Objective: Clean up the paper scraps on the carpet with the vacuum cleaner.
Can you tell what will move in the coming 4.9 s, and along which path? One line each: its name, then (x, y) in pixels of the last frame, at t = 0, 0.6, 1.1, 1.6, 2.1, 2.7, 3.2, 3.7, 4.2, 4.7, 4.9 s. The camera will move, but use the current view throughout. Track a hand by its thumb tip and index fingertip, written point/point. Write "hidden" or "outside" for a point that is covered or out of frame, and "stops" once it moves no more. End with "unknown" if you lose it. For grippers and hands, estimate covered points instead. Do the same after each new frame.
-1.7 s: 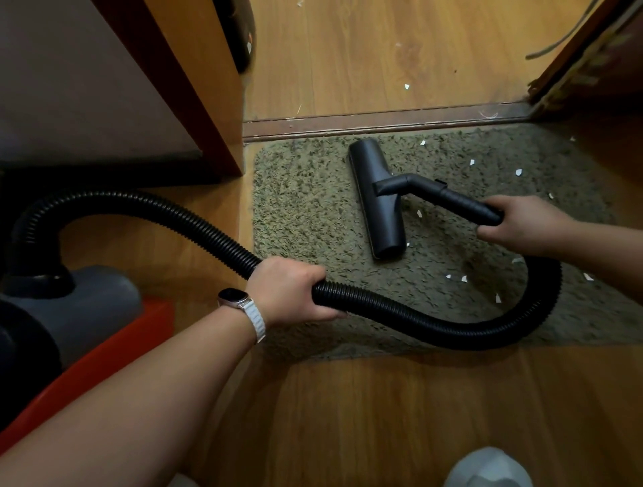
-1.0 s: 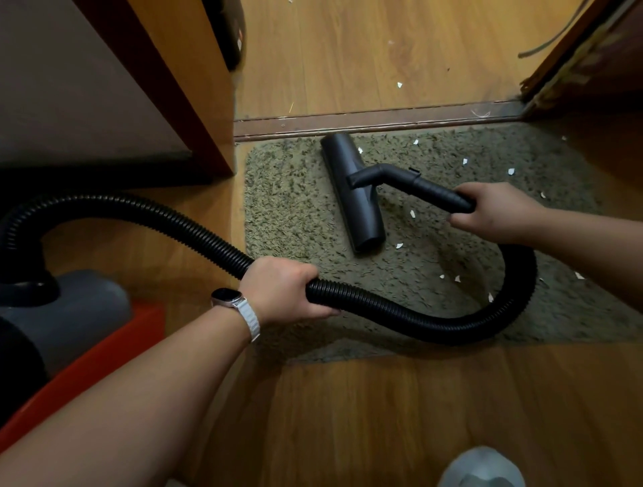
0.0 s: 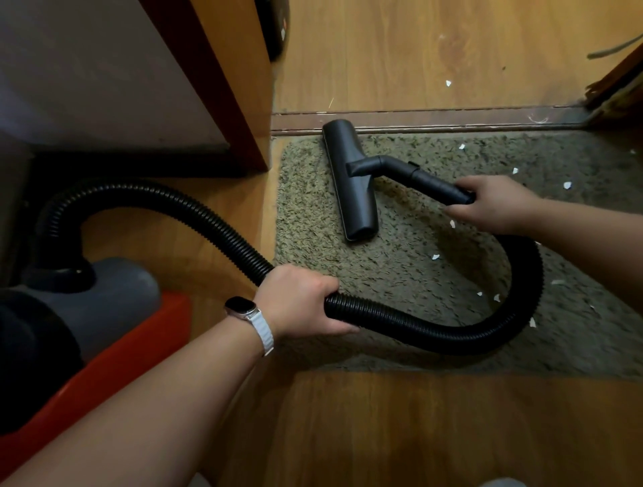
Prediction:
black vacuum hose with floor nozzle: (353, 172) (445, 155) (418, 200) (451, 177) (404, 213) (476, 160) (478, 168) (478, 172) (484, 161) (463, 189) (489, 168)
left hand: (361, 323)/(320, 300) (380, 319)/(335, 293) (381, 338)/(337, 308) (386, 333)/(341, 307) (391, 328)/(348, 302) (416, 310)/(370, 289) (444, 297)/(393, 273) (462, 299)/(415, 276) (465, 305)/(417, 279) (459, 314)/(408, 288) (461, 318)/(411, 291)
right hand: (445, 209)/(448, 198) (526, 216)/(536, 206) (511, 248)/(519, 242) (534, 238)/(540, 231) (506, 254)/(516, 246) (554, 222)/(562, 217) (562, 225)/(576, 220) (569, 224)/(567, 207) (571, 217)/(573, 202) (559, 226)/(560, 215) (580, 218)/(581, 203)

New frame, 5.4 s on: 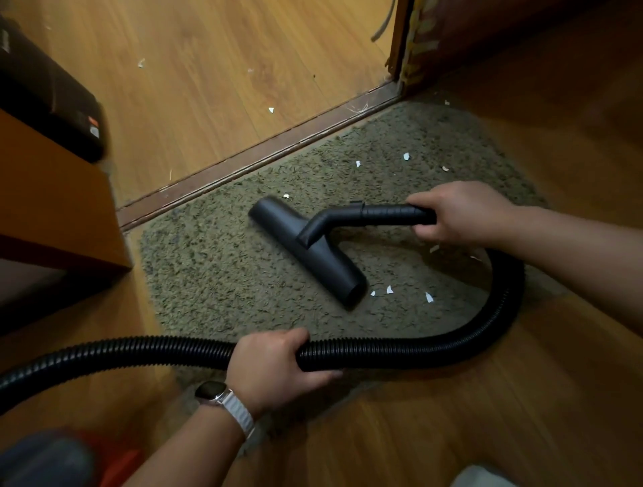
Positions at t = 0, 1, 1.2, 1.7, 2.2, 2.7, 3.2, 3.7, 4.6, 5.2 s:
black vacuum hose with floor nozzle: (306, 243) (302, 177) (277, 191) (293, 175) (303, 192) (313, 241) (354, 278) (379, 305) (449, 296) (400, 304)
left hand: (342, 370)/(300, 356) (333, 375)/(292, 355) (330, 381)/(288, 360) (329, 384)/(289, 367) (334, 380)/(292, 361) (338, 398)/(304, 363) (358, 413)/(323, 379) (378, 429)/(334, 382) (378, 441)/(342, 385) (373, 443)/(339, 383)
right hand: (414, 227)/(414, 215) (400, 191)/(403, 180) (375, 196)/(379, 186) (392, 186)/(394, 173) (404, 202)/(407, 191) (424, 240)/(426, 227) (472, 311)/(464, 292) (505, 330)/(528, 325) (564, 379)/(569, 373) (519, 360)/(529, 350)

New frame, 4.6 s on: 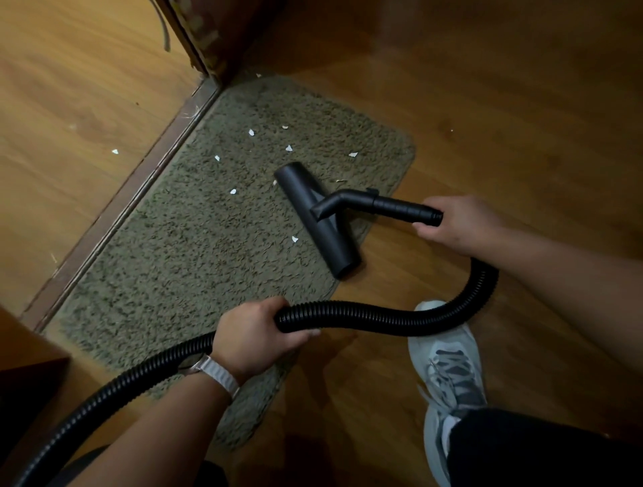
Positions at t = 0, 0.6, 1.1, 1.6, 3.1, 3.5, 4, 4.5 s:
black vacuum hose with floor nozzle: (318, 214) (292, 239) (286, 240) (311, 180) (321, 184) (365, 132) (311, 185) (339, 150)
left hand: (317, 331)/(286, 318) (314, 334)/(284, 319) (315, 336)/(283, 322) (314, 332)/(280, 319) (318, 319)/(284, 314) (319, 302)/(288, 301) stops
right hand: (415, 223)/(418, 218) (385, 228)/(390, 219) (376, 233)/(381, 221) (403, 196)/(408, 188) (410, 196)/(416, 193) (443, 170)/(452, 171) (402, 191)/(408, 187) (425, 177)/(437, 179)

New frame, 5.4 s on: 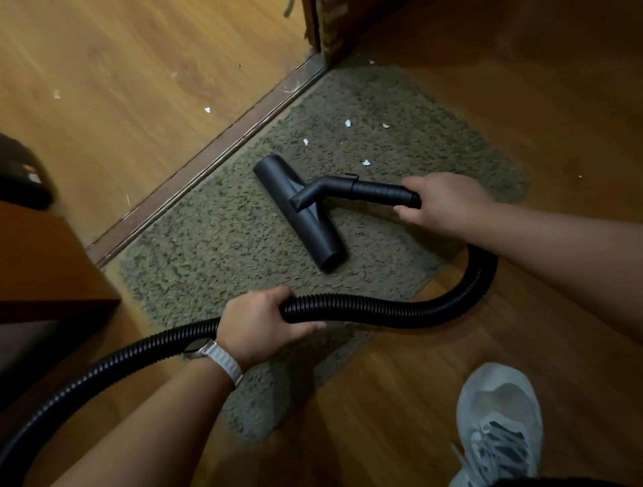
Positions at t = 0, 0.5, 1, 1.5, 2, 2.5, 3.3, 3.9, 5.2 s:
black vacuum hose with floor nozzle: (298, 205) (274, 218) (301, 189) (319, 154) (288, 198) (346, 136) (334, 176) (353, 166) (390, 106)
left hand: (324, 323)/(289, 309) (321, 318)/(289, 308) (332, 327)/(292, 320) (334, 317)/(293, 314) (334, 323)/(294, 318) (340, 295)/(302, 293) (359, 301)/(320, 296) (370, 296)/(327, 292) (365, 285)/(327, 283)
right hand: (395, 206)/(405, 194) (369, 201)/(380, 192) (400, 188)/(401, 170) (413, 165)/(416, 150) (384, 185)/(384, 174) (442, 156)/(444, 142) (434, 176)/(432, 165) (454, 176)/(452, 162) (478, 144)/(483, 138)

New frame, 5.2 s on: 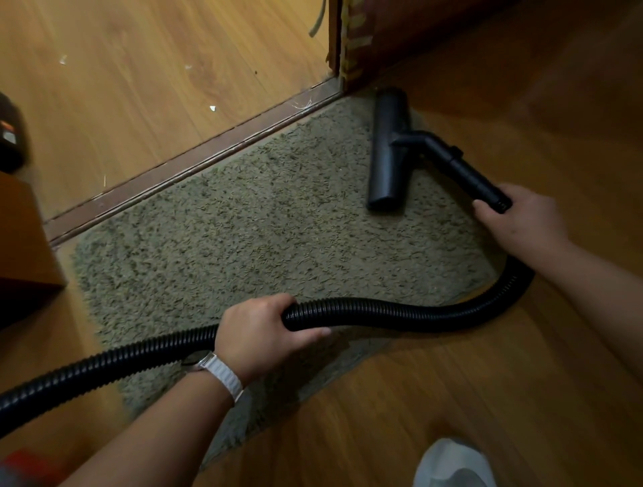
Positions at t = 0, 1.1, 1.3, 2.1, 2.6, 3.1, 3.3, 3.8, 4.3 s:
black vacuum hose with floor nozzle: (393, 143) (384, 161) (402, 153) (399, 110) (382, 101) (363, 134) (354, 152) (394, 106) (374, 99)
left hand: (329, 328)/(291, 315) (329, 337)/(290, 320) (329, 336)/(291, 322) (315, 305)/(275, 294) (283, 320)/(252, 306) (284, 333)/(253, 315) (286, 332)/(252, 323) (283, 331)/(256, 312) (277, 336)/(244, 324)
right hand: (477, 200)/(484, 195) (474, 213)/(478, 202) (485, 212)/(489, 209) (469, 160)/(481, 163) (428, 155)/(442, 158) (436, 192)/(444, 191) (440, 210)/(443, 203) (462, 166)/(472, 174) (409, 157)/(431, 148)

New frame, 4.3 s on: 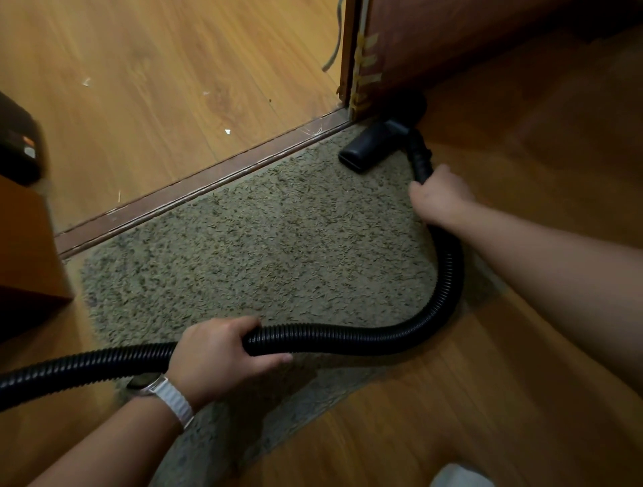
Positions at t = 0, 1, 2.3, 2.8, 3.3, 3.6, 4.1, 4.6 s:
black vacuum hose with floor nozzle: (387, 132) (386, 172) (343, 196) (387, 152) (379, 165) (402, 141) (383, 161) (346, 192)
left hand: (291, 355)/(255, 342) (295, 363)/(253, 354) (315, 349)/(277, 344) (331, 341)/(291, 324) (335, 344)/(297, 328) (330, 340)/(295, 320) (329, 347)/(296, 326) (335, 355)/(293, 337)
right hand: (416, 184)/(436, 177) (457, 243)/(455, 216) (455, 213)/(434, 185) (477, 191)/(469, 172) (483, 200)/(469, 176) (479, 187)/(477, 171) (473, 198)/(468, 185) (454, 213)/(432, 190)

